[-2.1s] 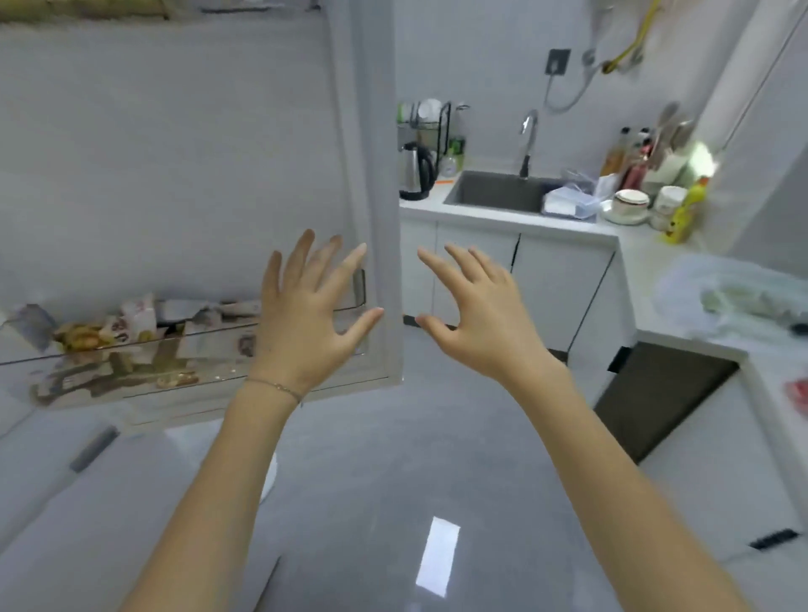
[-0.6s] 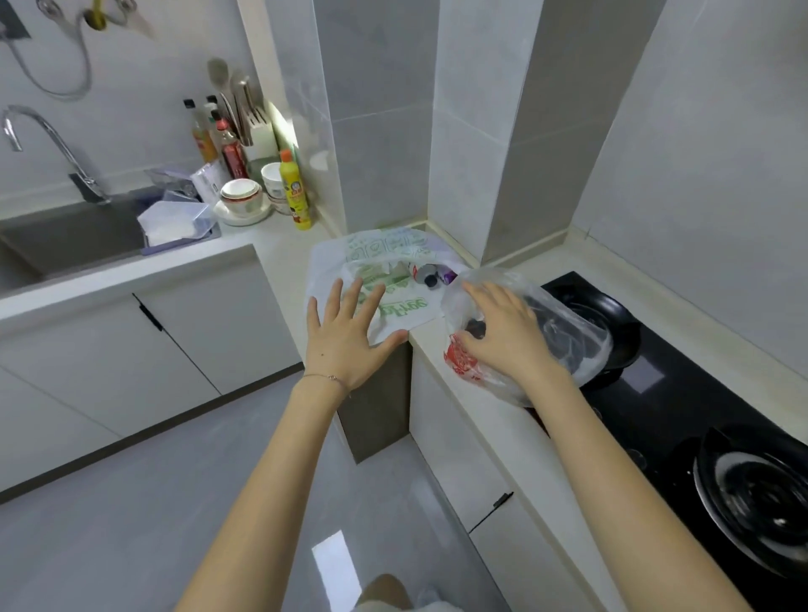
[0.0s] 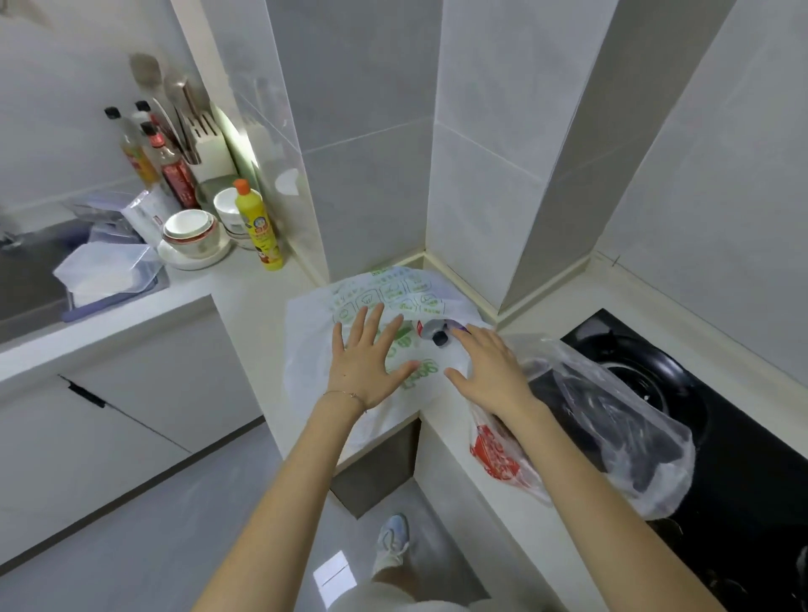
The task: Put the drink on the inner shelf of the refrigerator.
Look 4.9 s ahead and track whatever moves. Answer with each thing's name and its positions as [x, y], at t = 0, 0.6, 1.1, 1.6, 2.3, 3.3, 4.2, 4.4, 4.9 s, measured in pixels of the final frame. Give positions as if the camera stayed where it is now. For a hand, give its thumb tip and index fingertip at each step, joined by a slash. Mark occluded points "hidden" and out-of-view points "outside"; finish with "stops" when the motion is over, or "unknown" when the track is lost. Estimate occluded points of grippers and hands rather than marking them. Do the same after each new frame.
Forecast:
clear drink bottle with white label: [432, 332] [432, 332] [432, 332] [432, 332] [429, 315] [418, 285] [372, 309] stops
purple drink bottle: [452, 320] [452, 320] [452, 320] [452, 320] [452, 320] hidden [445, 336] stops
left hand: [420, 358]/[401, 311] [418, 336]/[424, 309] [419, 342]/[423, 319] [414, 360]/[419, 338] [416, 327]/[420, 287] [427, 295]/[415, 266] [390, 319]/[369, 290] [394, 312]/[372, 287] [396, 309]/[371, 290]
right hand: [446, 367]/[454, 325] [430, 344]/[443, 313] [431, 342]/[435, 330] [437, 336]/[447, 298] [432, 336]/[443, 327] [414, 280]/[422, 268] [437, 331]/[443, 319] [436, 337]/[448, 315] [444, 343]/[461, 314]

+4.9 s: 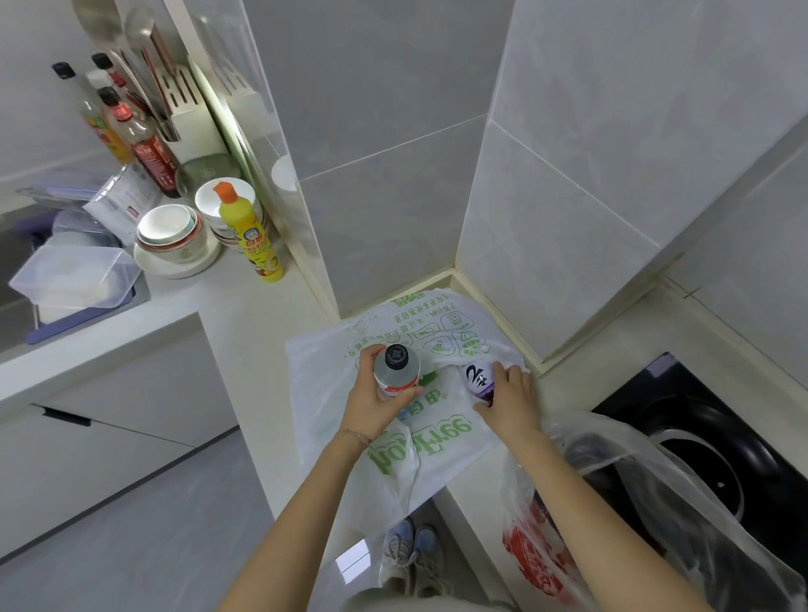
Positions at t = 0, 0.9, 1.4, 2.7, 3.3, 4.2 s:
clear drink bottle with white label: [398, 375] [398, 375] [398, 376] outside hidden hidden
purple drink bottle: [480, 381] [458, 354] [459, 385] [431, 566] hidden hidden
left hand: [424, 387]/[391, 349] [424, 390]/[389, 353] [424, 392]/[390, 354] outside/[269, 580] unknown
right hand: [476, 401]/[498, 363] [468, 334]/[478, 328] [434, 390]/[458, 348] [397, 600]/[422, 518] unknown

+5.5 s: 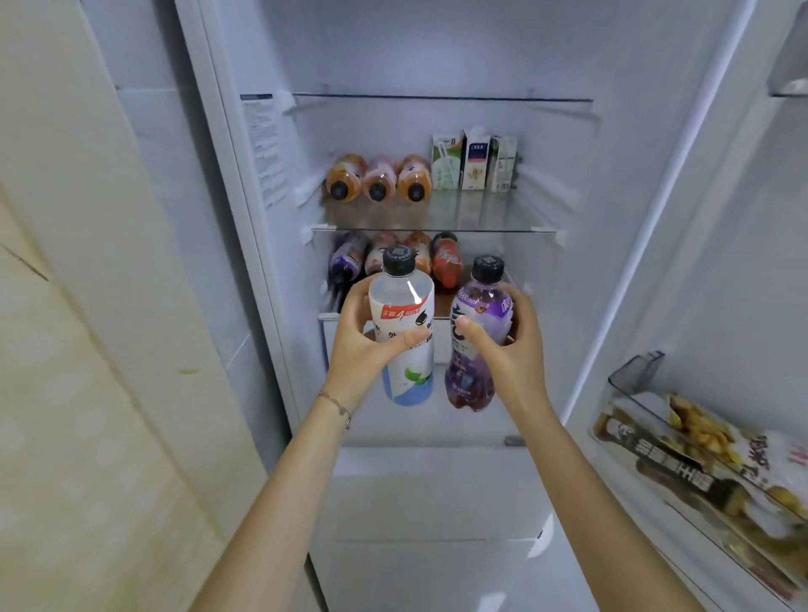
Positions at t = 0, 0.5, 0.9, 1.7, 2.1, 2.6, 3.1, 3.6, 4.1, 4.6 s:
clear drink bottle with white label: [403, 328] [389, 266] [392, 259] [400, 270] [400, 267] [396, 264] [397, 265] [402, 263] [404, 263] [422, 276]
purple drink bottle: [478, 334] [467, 281] [475, 268] [475, 266] [474, 267] [468, 275] [469, 270] [469, 260] [468, 256] [468, 251]
left hand: [428, 334]/[391, 280] [407, 272]/[384, 232] [410, 260]/[388, 225] [418, 271]/[398, 238] [416, 269]/[396, 236] [416, 266]/[392, 233] [416, 268]/[391, 235] [417, 264]/[398, 235] [419, 266]/[400, 233] [441, 285]/[423, 241]
right hand: [455, 321]/[487, 287] [443, 270]/[483, 249] [451, 270]/[488, 242] [453, 274]/[492, 248] [457, 287]/[487, 255] [457, 300]/[477, 269] [459, 301]/[479, 268] [464, 283]/[484, 266] [460, 277]/[479, 260] [446, 236]/[438, 237]

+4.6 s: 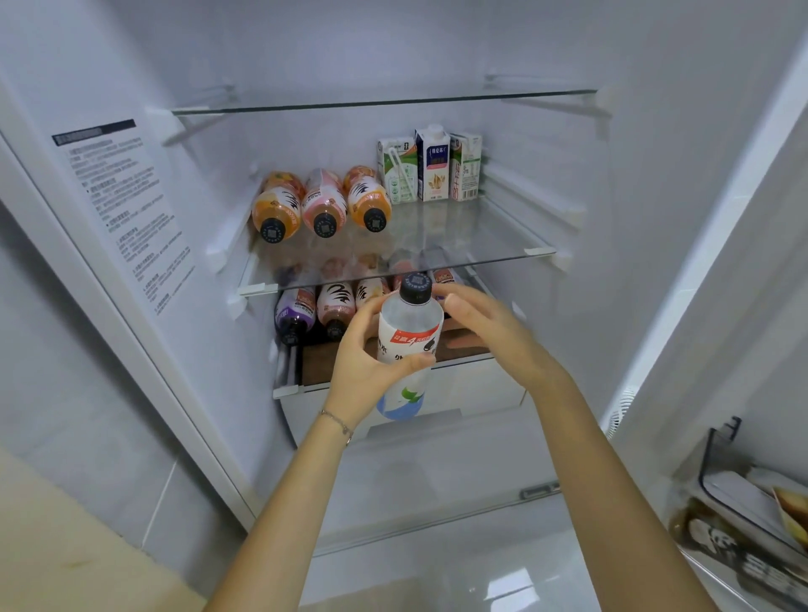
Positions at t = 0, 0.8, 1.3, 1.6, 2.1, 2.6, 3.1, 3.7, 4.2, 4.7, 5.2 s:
clear drink bottle with white label: [409, 346] [477, 336] [527, 323] [530, 318] [499, 303] [489, 291] stops
left hand: [437, 355]/[402, 295] [468, 360]/[450, 301] [463, 316]/[452, 277] [460, 314]/[460, 275] [455, 316]/[454, 279] [456, 315]/[453, 278] [455, 316]/[452, 280] [456, 316]/[452, 280] [438, 330]/[419, 297] [401, 382]/[380, 330] [451, 450]/[407, 377]
right hand: [437, 294]/[421, 287] [468, 340]/[490, 293] [503, 328]/[541, 288] [507, 330]/[548, 292] [484, 329]/[514, 295] [484, 319]/[510, 289] [487, 328]/[509, 295] [478, 333]/[501, 299] [455, 337]/[490, 297] [431, 371]/[459, 312] [476, 456]/[494, 365]

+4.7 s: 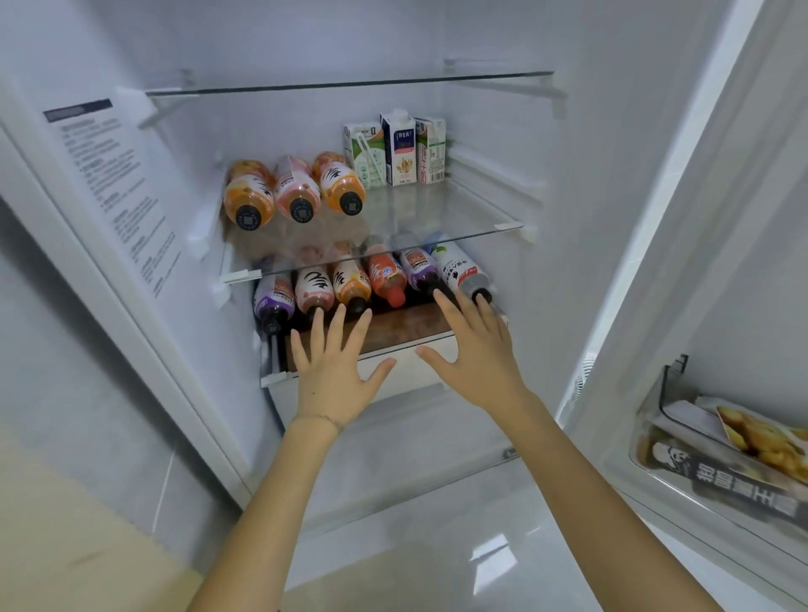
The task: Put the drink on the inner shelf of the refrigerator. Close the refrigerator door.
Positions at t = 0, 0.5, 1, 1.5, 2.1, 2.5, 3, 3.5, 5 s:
refrigerator door: [726, 315] [726, 315] [726, 315] [726, 315] [726, 315] [726, 315] [759, 227] [696, 297] [385, 197]
left hand: [391, 356]/[366, 309] [447, 408]/[402, 344] [625, 572]/[533, 456] outside unknown
right hand: [419, 343]/[440, 286] [471, 409]/[480, 327] outside/[663, 429] outside unknown

